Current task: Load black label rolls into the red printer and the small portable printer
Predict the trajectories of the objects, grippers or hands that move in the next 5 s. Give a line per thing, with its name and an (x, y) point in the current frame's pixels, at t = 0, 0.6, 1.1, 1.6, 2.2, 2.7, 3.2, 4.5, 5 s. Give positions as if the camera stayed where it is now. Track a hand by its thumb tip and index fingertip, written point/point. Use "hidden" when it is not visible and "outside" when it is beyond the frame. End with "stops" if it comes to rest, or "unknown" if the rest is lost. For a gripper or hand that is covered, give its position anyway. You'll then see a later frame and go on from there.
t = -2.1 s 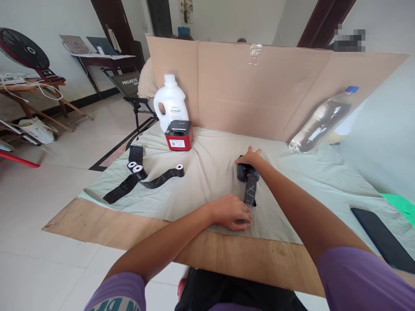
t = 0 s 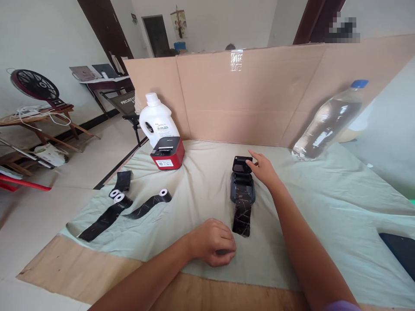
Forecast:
black label roll: (243, 185) (243, 181) (244, 166) (230, 163) (205, 190) (203, 193) (204, 193) (141, 186) (141, 186)
left hand: (233, 255)/(231, 254) (232, 253)/(231, 253) (233, 252)/(231, 253) (220, 220)/(223, 220) (202, 196)/(200, 187) (204, 200)/(201, 188) (204, 198)/(202, 191) (192, 181)/(194, 192) (195, 182)/(200, 188)
right hand: (248, 160)/(248, 151) (248, 182)/(243, 177) (250, 168)/(248, 165) (235, 168)/(232, 168) (207, 191)/(204, 197) (207, 199)/(201, 194) (206, 198)/(200, 189) (153, 189)/(159, 184) (162, 193)/(161, 190)

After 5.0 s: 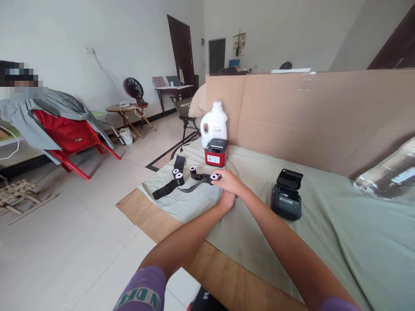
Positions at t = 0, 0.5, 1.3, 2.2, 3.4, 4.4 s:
small dark portable printer: (287, 198) (287, 198) (287, 198) (291, 200) (285, 203) (339, 195)
black label roll: (214, 179) (289, 179) (293, 194) (292, 203) (289, 215) (350, 219)
left hand: (241, 182)/(243, 189) (249, 190)/(247, 199) (253, 200)/(248, 207) (284, 212)/(270, 205) (284, 223)/(278, 221) (359, 213)/(330, 187)
right hand: (213, 182)/(212, 179) (288, 180)/(283, 176) (288, 186)/(282, 187) (302, 183)/(297, 175) (291, 194)/(286, 187) (379, 194)/(359, 187)

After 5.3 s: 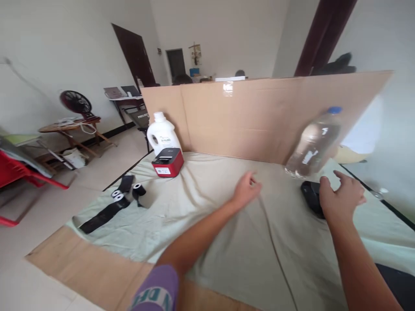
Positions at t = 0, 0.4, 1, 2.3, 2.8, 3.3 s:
red printer with black lid: (168, 163) (169, 163) (217, 182) (232, 201) stops
left hand: (258, 185)/(255, 172) (155, 159)/(156, 156) (197, 186)/(199, 172) (209, 192)/(217, 200) (213, 203)/(216, 204) (213, 202)/(218, 201)
right hand: (318, 179)/(327, 174) (181, 173)/(186, 162) unknown

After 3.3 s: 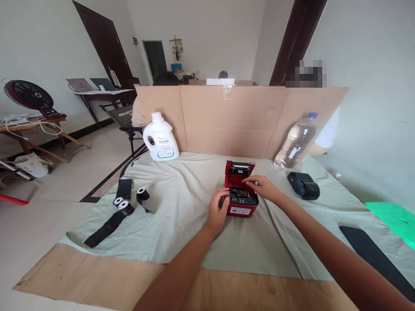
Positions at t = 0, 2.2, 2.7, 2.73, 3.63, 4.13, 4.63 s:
red printer with black lid: (241, 194) (232, 186) (239, 190) stops
black label roll: (119, 201) (118, 196) (157, 180) (160, 182) (239, 184) (243, 183) (245, 182)
left hand: (227, 197)/(229, 196) (226, 204)/(232, 191) (231, 197)/(232, 193) (231, 198)/(232, 193) (219, 202)/(221, 193) (220, 202)/(221, 199) (223, 205)/(220, 196)
right hand: (247, 181)/(241, 182) (116, 200)/(118, 198) (155, 175)/(157, 180) (161, 175)/(161, 180) (232, 180)/(229, 180) (242, 180)/(233, 176) (244, 180)/(235, 176)

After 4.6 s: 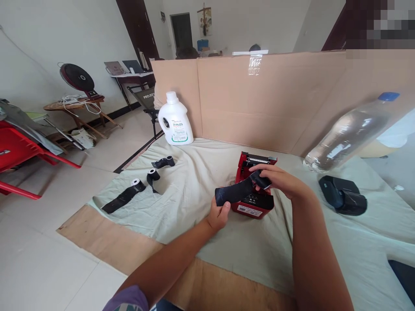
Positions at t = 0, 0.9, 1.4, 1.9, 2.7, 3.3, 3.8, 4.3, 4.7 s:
black label roll: (153, 175) (153, 175) (153, 174) (178, 167) (261, 176) (252, 184) (255, 189) (253, 190) (250, 206)
black label roll: (261, 180) (133, 156) (140, 169) stops
left hand: (229, 201)/(229, 190) (224, 182)/(231, 190) (224, 181)/(231, 188) (222, 177)/(226, 189) (268, 183)/(253, 194) (254, 204)/(247, 195) (253, 205)/(254, 204) (243, 214)/(255, 223) (223, 184)/(230, 184)
right hand: (259, 177)/(248, 171) (131, 159)/(126, 155) (154, 175)/(148, 173) (185, 163)/(180, 160) (262, 179)/(258, 169) (253, 184)/(242, 177) (269, 169)/(273, 176) (272, 172)/(269, 169) (269, 187)/(268, 172)

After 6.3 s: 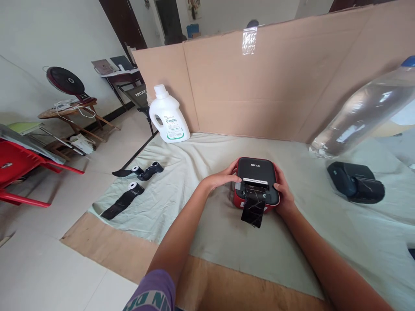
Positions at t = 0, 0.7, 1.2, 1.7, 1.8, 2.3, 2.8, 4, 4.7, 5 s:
small dark portable printer: (354, 182) (354, 182) (354, 182) (354, 182) (354, 182) (354, 182) (354, 182) (246, 177) (250, 181) (250, 180)
red printer with black lid: (256, 183) (229, 171) (173, 144) (178, 146) stops
black label roll: (254, 206) (220, 186) (164, 150) (171, 151) stops
black label roll: (368, 190) (368, 190) (368, 190) (368, 190) (368, 190) (368, 190) (368, 190) hidden (249, 187) (249, 187)
left hand: (242, 181)/(245, 156) (218, 173)/(215, 156) (164, 142)/(169, 136) unknown
right hand: (273, 183)/(270, 163) (229, 190)/(242, 162) (169, 152)/(179, 132) (178, 157)/(187, 139) (180, 158)/(188, 139) (215, 181)/(212, 167) (375, 191)/(405, 189) (237, 178)/(257, 160) (264, 185)/(259, 177) (265, 184)/(259, 177)

